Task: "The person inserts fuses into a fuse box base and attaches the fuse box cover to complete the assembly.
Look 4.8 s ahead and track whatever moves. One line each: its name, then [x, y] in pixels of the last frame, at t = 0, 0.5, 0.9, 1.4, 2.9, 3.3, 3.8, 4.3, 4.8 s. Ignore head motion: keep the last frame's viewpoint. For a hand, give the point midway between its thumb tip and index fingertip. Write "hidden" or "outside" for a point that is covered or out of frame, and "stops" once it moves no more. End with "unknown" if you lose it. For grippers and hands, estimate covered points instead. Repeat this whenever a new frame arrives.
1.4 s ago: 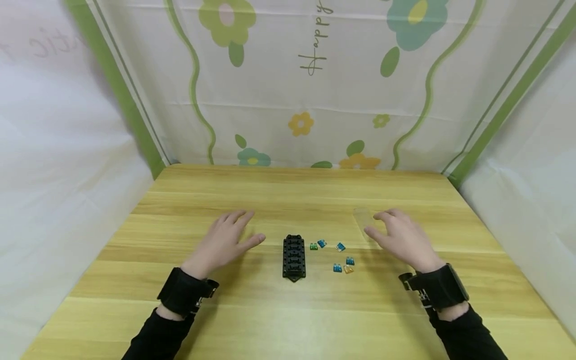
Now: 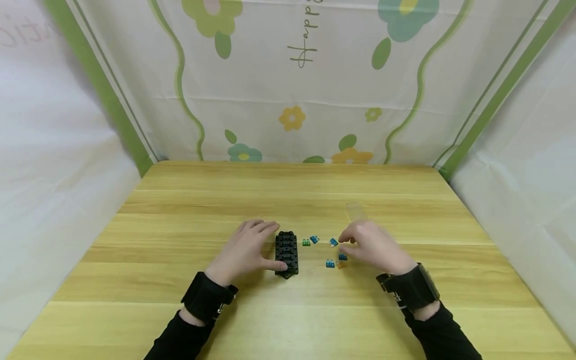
blue blade fuse: [329, 264] [329, 264] [329, 264] [330, 263] [326, 258] [326, 252] [327, 248] [326, 247] [324, 243]
right hand: [339, 249] [330, 261] [329, 265] [330, 270] [328, 262] [327, 257] [328, 253] [326, 250] [324, 246]

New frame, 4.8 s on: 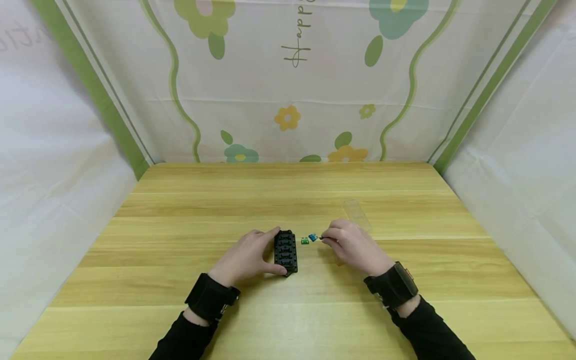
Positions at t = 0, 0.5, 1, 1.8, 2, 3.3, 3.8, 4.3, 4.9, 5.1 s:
blue blade fuse: [322, 239] [320, 236] [312, 236] [287, 225] [282, 225] [275, 224] stops
right hand: [323, 243] [321, 242] [311, 241] [287, 229] [283, 229] [276, 227] stops

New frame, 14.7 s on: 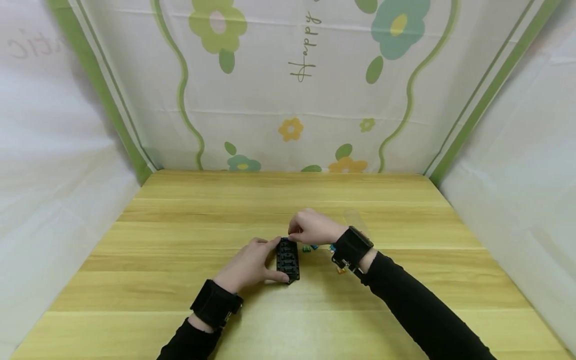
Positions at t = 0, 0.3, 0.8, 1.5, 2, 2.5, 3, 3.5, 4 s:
right hand: [288, 240] [295, 237] [311, 235] [341, 246] [343, 250] [343, 256] [343, 260] [344, 262] [342, 266]

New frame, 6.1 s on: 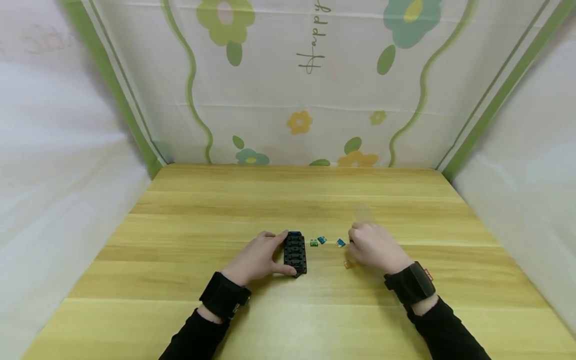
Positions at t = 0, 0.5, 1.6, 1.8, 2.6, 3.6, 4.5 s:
blue blade fuse: [351, 241] [347, 233] [345, 231] [343, 229] [326, 226] [301, 231] [293, 237]
right hand: [358, 246] [349, 237] [348, 234] [346, 234] [328, 230] [303, 231] [296, 239]

